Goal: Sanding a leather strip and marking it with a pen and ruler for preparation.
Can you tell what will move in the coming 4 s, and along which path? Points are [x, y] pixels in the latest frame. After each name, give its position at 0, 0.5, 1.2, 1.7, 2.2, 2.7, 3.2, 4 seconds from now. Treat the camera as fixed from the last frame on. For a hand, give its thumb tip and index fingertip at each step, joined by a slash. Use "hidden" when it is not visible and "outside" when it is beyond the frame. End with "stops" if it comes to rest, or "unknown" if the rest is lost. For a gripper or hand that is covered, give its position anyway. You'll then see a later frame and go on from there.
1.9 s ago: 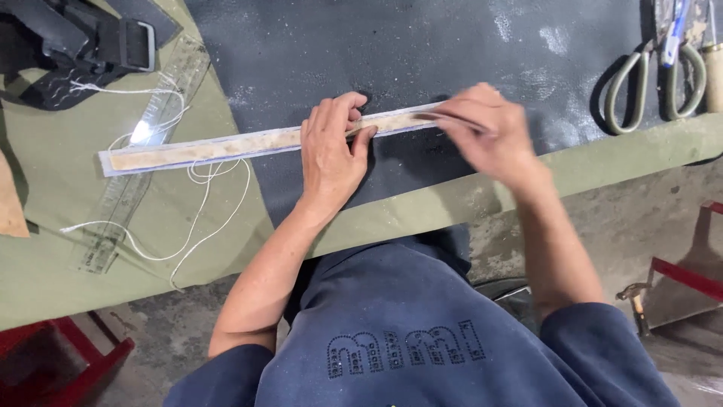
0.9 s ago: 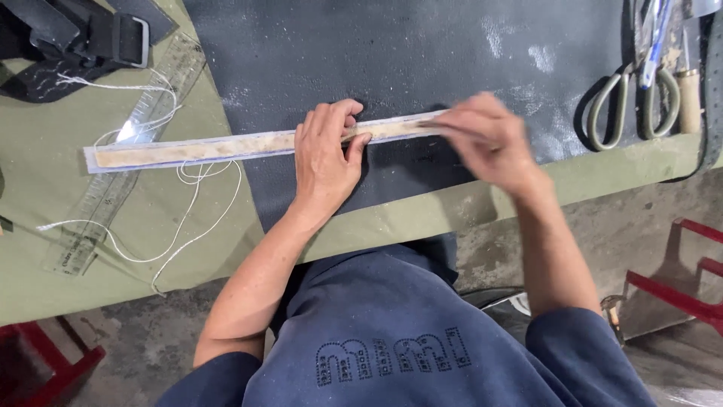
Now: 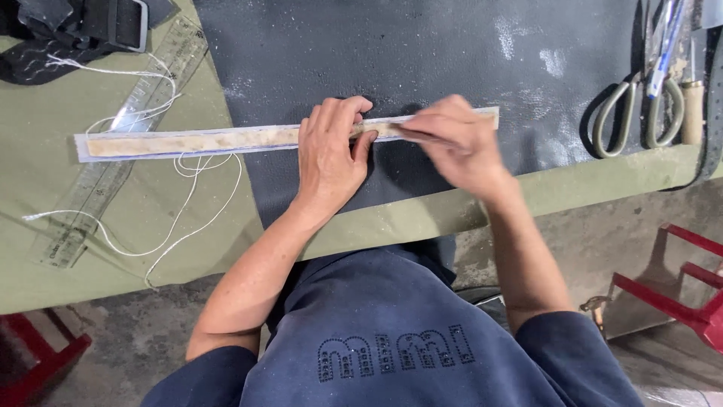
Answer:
long tan leather strip with white edges: [287, 137] [289, 136] [288, 137] [291, 138] [292, 138] [296, 136] [294, 137] [317, 133]
folded reddish-brown sandpaper: [429, 137] [427, 139] [447, 134] [427, 139] [544, 126] [544, 122] [552, 119] [588, 111]
left hand: [374, 134]/[368, 108] [374, 134]/[370, 108] [374, 136]/[371, 109] [374, 134]/[372, 109] [368, 133]/[372, 117] [423, 161]/[443, 143] [423, 159]/[442, 144] [430, 160]/[446, 144]
right hand: [409, 129]/[400, 131] [411, 130]/[399, 133] [434, 129]/[430, 133] [407, 132]/[399, 136] [517, 131]/[526, 123] [524, 122]/[525, 110] [532, 119]/[534, 109] [560, 115]/[605, 91]

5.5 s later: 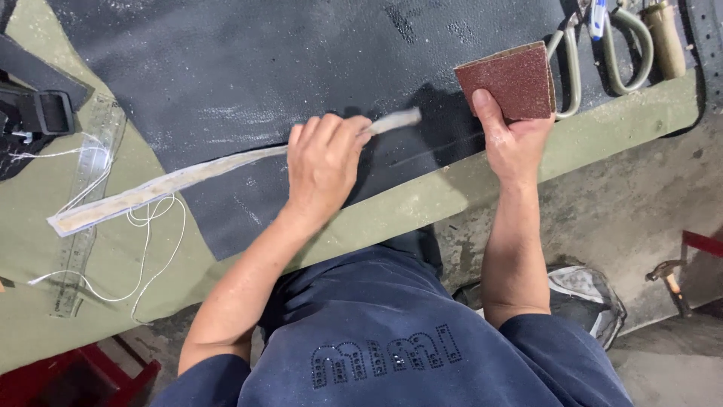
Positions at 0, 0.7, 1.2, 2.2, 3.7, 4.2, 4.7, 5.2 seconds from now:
long tan leather strip with white edges: [243, 159] [230, 170] [244, 159] [232, 166] [240, 163] [243, 162] [240, 164] [230, 169]
folded reddish-brown sandpaper: [507, 84] [393, 76] [414, 38] [379, 52] [398, 48] [419, 14] [415, 36] [385, 67]
left hand: [365, 134]/[367, 124] [337, 85]/[336, 69] [334, 81]/[331, 64] [334, 81]/[330, 70] [319, 100]/[311, 80] [320, 99]/[310, 80] stops
right hand: [473, 89]/[489, 71] [369, 87]/[377, 107] [389, 44]/[399, 67] [357, 56]/[378, 87] [372, 57]/[444, 50] [398, 23]/[409, 31] [391, 45]/[401, 39] [359, 76]/[372, 81]

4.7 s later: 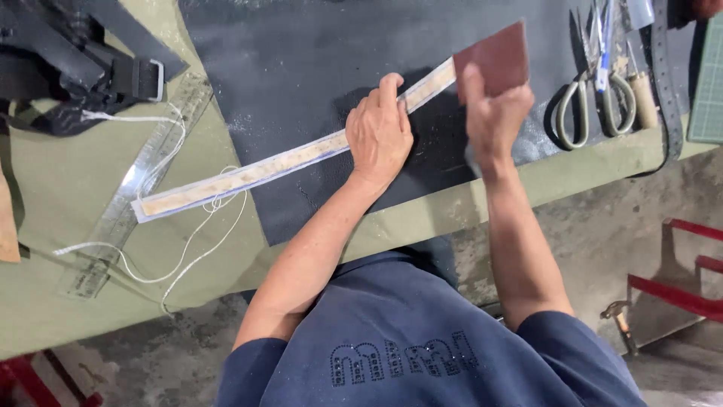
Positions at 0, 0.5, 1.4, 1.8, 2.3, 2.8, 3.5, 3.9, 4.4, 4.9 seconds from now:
long tan leather strip with white edges: [314, 151] [301, 156] [350, 136] [345, 141] [342, 141] [364, 142] [382, 170] [395, 175] [414, 168] [422, 153]
folded reddish-brown sandpaper: [493, 62] [465, 82] [538, 98] [484, 74] [499, 66] [516, 88] [495, 87] [497, 84] [484, 117] [478, 119]
left hand: [396, 103]/[398, 87] [394, 101]/[394, 87] [416, 98]/[412, 75] [410, 102]/[411, 80] [403, 99]/[409, 79] [406, 116]/[415, 95] [440, 150]/[440, 118] [440, 147]/[453, 132] [444, 146]/[449, 124] [440, 136]/[447, 121]
right hand: [473, 66]/[477, 64] [444, 86]/[447, 94] [516, 97]/[530, 110] [468, 73]/[466, 79] [476, 62]/[469, 79] [499, 80]/[491, 87] [480, 80]/[473, 96] [481, 78]/[477, 100] [469, 112]/[463, 130] [467, 111]/[468, 124]

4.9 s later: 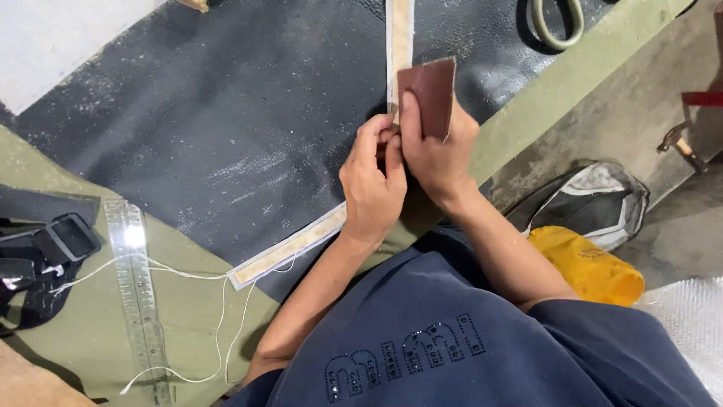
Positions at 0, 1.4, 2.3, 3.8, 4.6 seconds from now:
long tan leather strip with white edges: [378, 170] [349, 213] [354, 222] [341, 243] [338, 249]
folded reddish-brown sandpaper: [427, 98] [359, 156] [359, 149] [351, 157] [357, 170]
left hand: [391, 140]/[391, 119] [363, 213]/[353, 200] [363, 218]/[340, 202] [358, 221]/[339, 202] [355, 229]/[338, 203]
right hand: [410, 95]/[417, 108] [345, 167]/[358, 166] [336, 152]/[367, 170] [334, 157]/[349, 166] [340, 176]/[353, 176]

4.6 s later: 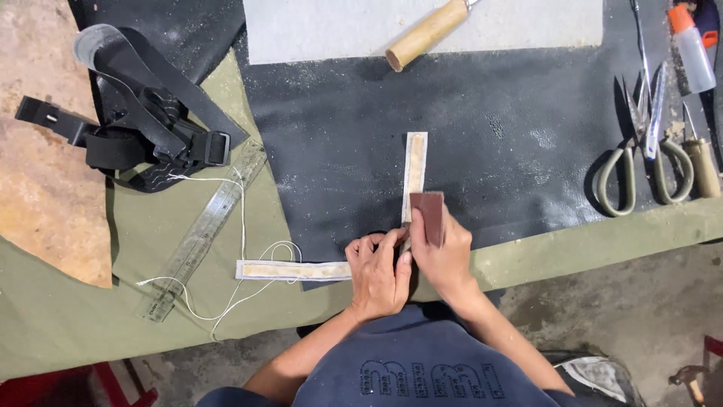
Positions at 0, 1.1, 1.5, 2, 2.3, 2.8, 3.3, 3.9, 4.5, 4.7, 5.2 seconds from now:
long tan leather strip with white edges: [386, 262] [389, 264] [390, 261] [388, 254] [390, 254] [400, 253] [406, 258] [401, 256] [404, 210] [407, 191] [407, 188]
folded reddish-brown sandpaper: [427, 216] [428, 192] [423, 194] [427, 197] [430, 206] [431, 189] [433, 153] [440, 173] [452, 142] [444, 183] [430, 185]
left hand: [408, 253]/[405, 229] [411, 254]/[404, 229] [410, 249]/[410, 228] [406, 243]/[406, 234] [404, 241]/[405, 232] [404, 237]/[408, 230] [408, 238]/[411, 233] [404, 236]/[409, 231] [400, 222]/[408, 213] [402, 207]/[398, 194] [401, 203]/[395, 195]
right hand: [413, 213]/[421, 219] [411, 194]/[420, 198] [412, 193]/[422, 201] [415, 195]/[421, 205] [417, 202]/[423, 213] [419, 187]/[429, 192] [423, 154]/[429, 160] [426, 172]/[433, 172] [433, 143]/[437, 158] [423, 185]/[428, 197] [417, 184]/[426, 180]

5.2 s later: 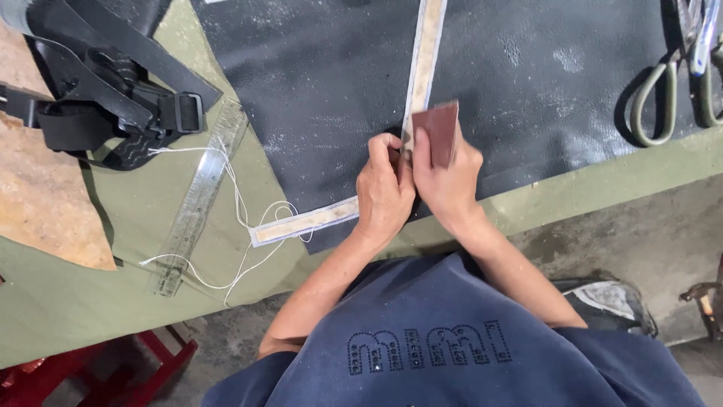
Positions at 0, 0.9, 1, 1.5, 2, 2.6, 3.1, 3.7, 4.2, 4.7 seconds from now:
long tan leather strip with white edges: [410, 138] [410, 144] [411, 141] [405, 175] [414, 173] [414, 172] [412, 173] [442, 137] [440, 146] [445, 146]
folded reddish-brown sandpaper: [436, 132] [442, 86] [438, 121] [458, 78] [446, 146] [451, 89] [445, 126] [563, 95] [490, 108] [501, 105]
left hand: [404, 156]/[397, 147] [402, 160]/[397, 149] [404, 161]/[397, 150] [401, 189]/[412, 173] [407, 180]/[407, 171] [406, 182]/[407, 175] [402, 182]/[400, 173] [431, 132]/[432, 132] [427, 165]/[430, 120] [450, 168]/[441, 128]
right hand: [422, 132]/[431, 126] [428, 97]/[434, 86] [428, 121]/[424, 112] [446, 81]/[452, 72] [428, 146]/[449, 134] [433, 92]/[459, 67] [430, 122]/[449, 103] [530, 88]/[582, 71] [470, 110]/[499, 98] [475, 107]/[472, 129]

